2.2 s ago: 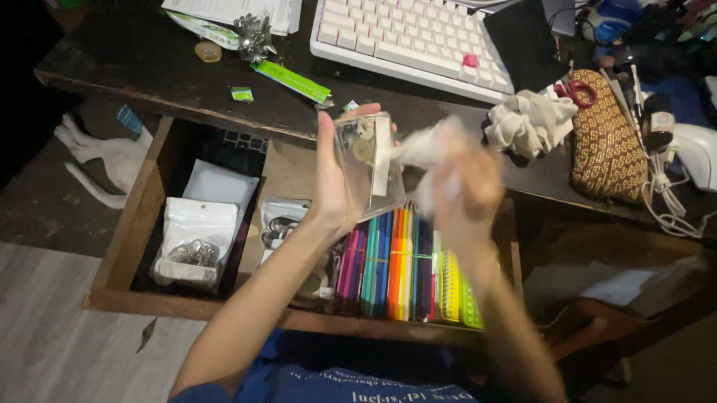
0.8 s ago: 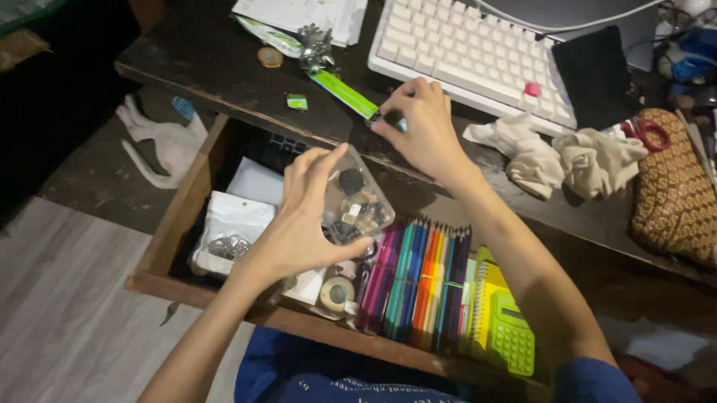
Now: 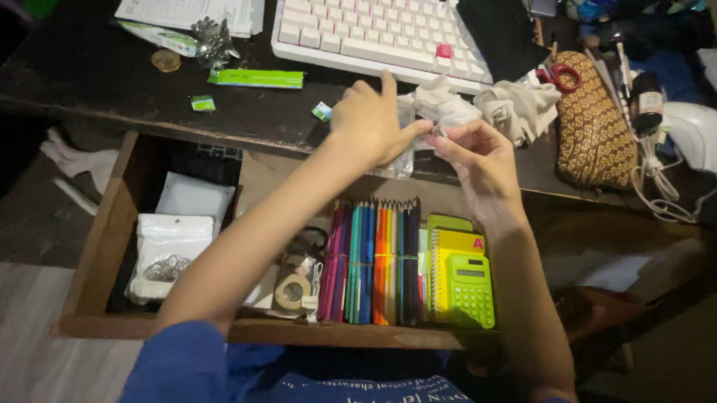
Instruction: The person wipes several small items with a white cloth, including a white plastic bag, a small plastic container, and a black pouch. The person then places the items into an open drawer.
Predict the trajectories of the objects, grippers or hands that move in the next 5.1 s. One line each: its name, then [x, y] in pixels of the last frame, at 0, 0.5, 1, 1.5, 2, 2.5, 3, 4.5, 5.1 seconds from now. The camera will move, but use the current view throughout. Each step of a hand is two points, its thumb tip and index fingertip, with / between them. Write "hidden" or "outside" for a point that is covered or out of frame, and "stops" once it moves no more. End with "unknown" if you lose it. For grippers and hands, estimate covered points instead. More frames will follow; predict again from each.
clear plastic container: [398, 151] [374, 144] [395, 132] [415, 128] [409, 116] [399, 123] [393, 119] [351, 190] [345, 186]
off-white cloth: [518, 110] [518, 110] [518, 110] [518, 110] [518, 110] [518, 110] [518, 110] [512, 102] [560, 108]
small metal piece: [438, 132] [422, 146] [440, 141] [436, 147] [434, 129] [445, 136] hidden hidden hidden
left hand: [430, 129]/[380, 67] [415, 128]/[393, 93] [415, 147]/[425, 93] [426, 153]/[438, 97] [430, 143]/[419, 81] [421, 133]/[410, 61] [420, 127]/[402, 56] [344, 153]/[386, 136] [316, 128]/[377, 133]
right hand: [443, 140]/[452, 133] [426, 158]/[431, 155] [439, 154]/[451, 151] [442, 147]/[452, 144] [429, 133]/[440, 124] [435, 133]/[437, 116] [427, 135]/[431, 95] [508, 108]/[537, 91] [496, 103]/[521, 79]

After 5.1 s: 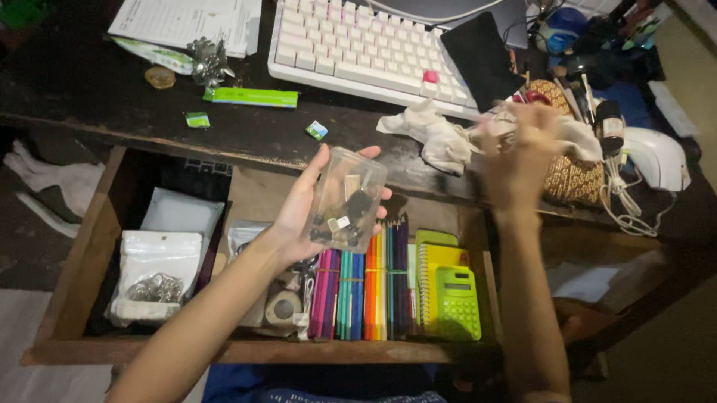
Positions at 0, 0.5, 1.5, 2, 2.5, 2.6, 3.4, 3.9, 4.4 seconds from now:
clear plastic container: [347, 200] [343, 198] hidden hidden [360, 197] [360, 213] [360, 200] [352, 204] hidden
off-white cloth: [538, 132] [517, 132] [358, 182] [382, 192] [372, 226] [387, 201] [410, 229] [373, 176] [358, 203]
left hand: [322, 145]/[378, 151] [309, 144]/[370, 147] [340, 147]/[384, 136] [351, 171]/[390, 164] [333, 164]/[371, 145] [342, 164]/[382, 144] [304, 170]/[352, 152] [328, 173]/[378, 166] [338, 176]/[362, 159]
right hand: [483, 126]/[504, 106] [520, 127]/[533, 119] [355, 226]/[351, 169] [383, 211]/[374, 168] [379, 224]/[373, 185] [389, 196]/[385, 165] [421, 198]/[421, 186] [368, 208]/[366, 164] [360, 204]/[351, 168]

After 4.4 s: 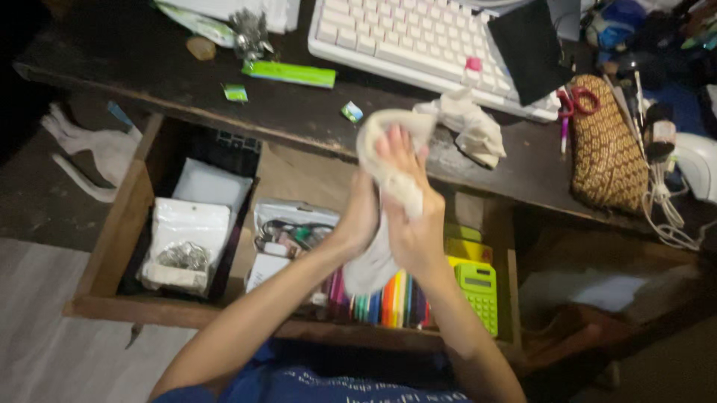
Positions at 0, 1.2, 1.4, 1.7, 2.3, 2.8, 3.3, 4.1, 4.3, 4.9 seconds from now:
clear plastic container: hidden [401, 171] [394, 163] [396, 166] [435, 163] [439, 174] [454, 169] [395, 175] [358, 177] [128, 193]
off-white cloth: [389, 185] [456, 202] [431, 205] [394, 229] [413, 250] [439, 245] [444, 237] [433, 234] [453, 236] [462, 183]
left hand: [368, 156]/[392, 140] [402, 163]/[367, 119] [396, 176]/[410, 155] [395, 161]/[443, 172] [437, 196]/[421, 125] [429, 189]/[444, 185] [425, 166]/[433, 172] [380, 153]/[434, 147] [351, 140]/[386, 152] [111, 161]/[108, 157]
right hand: [390, 186]/[385, 147] [437, 203]/[453, 171] [407, 230]/[423, 182] [411, 221]/[420, 173] [444, 195]/[455, 169] [484, 189]/[460, 191] [488, 203]/[460, 200] [381, 245]/[397, 217] [460, 178]/[467, 164] [357, 168]/[365, 152]

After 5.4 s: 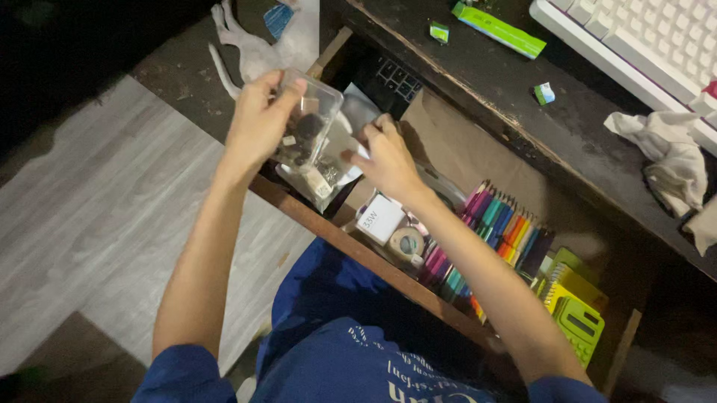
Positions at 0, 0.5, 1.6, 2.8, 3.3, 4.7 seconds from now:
clear plastic container: [303, 121] [318, 154] [324, 150] [303, 137] [284, 148] [302, 157]
white plastic bag of key rings: [325, 168] [386, 124] [427, 137] [355, 176] [340, 179] [361, 186]
left hand: [302, 80]/[305, 90] [330, 116]/[320, 97] [339, 185]/[321, 103] [334, 205]/[324, 145] [336, 212]/[332, 142] [326, 155]/[323, 130]
right hand: [346, 157]/[363, 141] [390, 133]/[405, 120] [446, 132]/[453, 130] [369, 172]/[380, 166] [366, 189]/[374, 178] outside/[493, 2]

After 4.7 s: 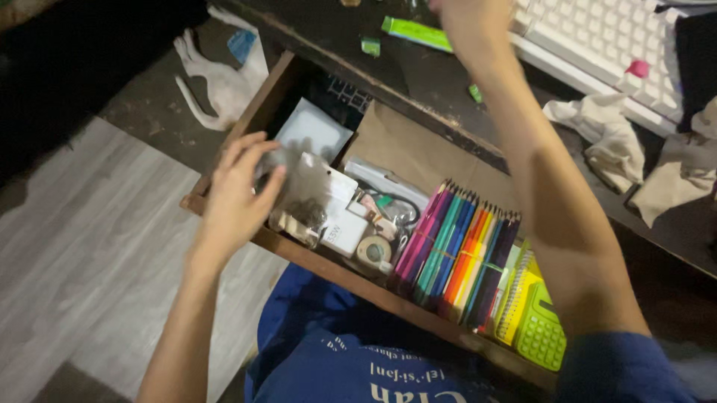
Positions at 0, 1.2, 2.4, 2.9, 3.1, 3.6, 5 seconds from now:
clear plastic container: [272, 174] [249, 171] stops
off-white cloth: [679, 174] [679, 174] [679, 174] [679, 174] [679, 174] [679, 174] [715, 139]
bunch of silver metal clips: hidden [360, 154] outside stops
red-handled scissors: hidden outside outside outside outside outside [582, 136]
black pouch: [697, 62] [697, 62] [697, 62] [697, 62] [697, 62] [697, 62] outside
left hand: [281, 170]/[276, 146] [341, 161]/[341, 147] [339, 278]/[326, 239] [477, 177]/[494, 151] [691, 160]/outside [650, 141]/[693, 103] outside
right hand: [428, 1]/[427, 3] [370, 157]/[367, 134] [544, 228]/[549, 204] outside outside outside outside

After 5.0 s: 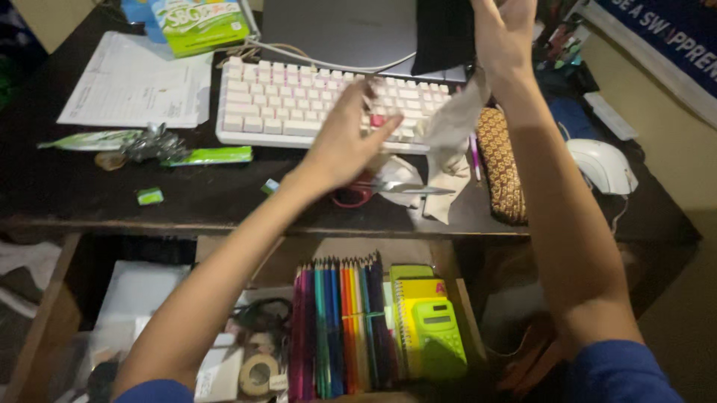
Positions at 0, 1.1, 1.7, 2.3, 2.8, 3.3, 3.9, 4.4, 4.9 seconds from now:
off-white cloth: [450, 146] [436, 165] stops
black pouch: [444, 34] [217, 265] [236, 271] [256, 267] [240, 255] stops
small dark bottle with white label: [552, 143] [552, 143] [552, 143] [552, 143] [552, 143] [552, 143] [574, 119] [540, 130] hidden
left hand: [403, 118]/[381, 83] [194, 279]/[209, 250] [214, 246]/[197, 225] [264, 288]/[260, 235] [318, 287]/[320, 273] [391, 253]/[425, 226] [368, 219]/[380, 195] [298, 266]/[308, 234] [258, 279]/[269, 241]
right hand: outside [259, 269]/[248, 256] [260, 268]/[259, 241] [281, 285]/[278, 255] [521, 208]/[517, 195] [560, 152]/[569, 156] [570, 127]/[584, 134] [530, 165]/[559, 145] [544, 138]/[550, 134]

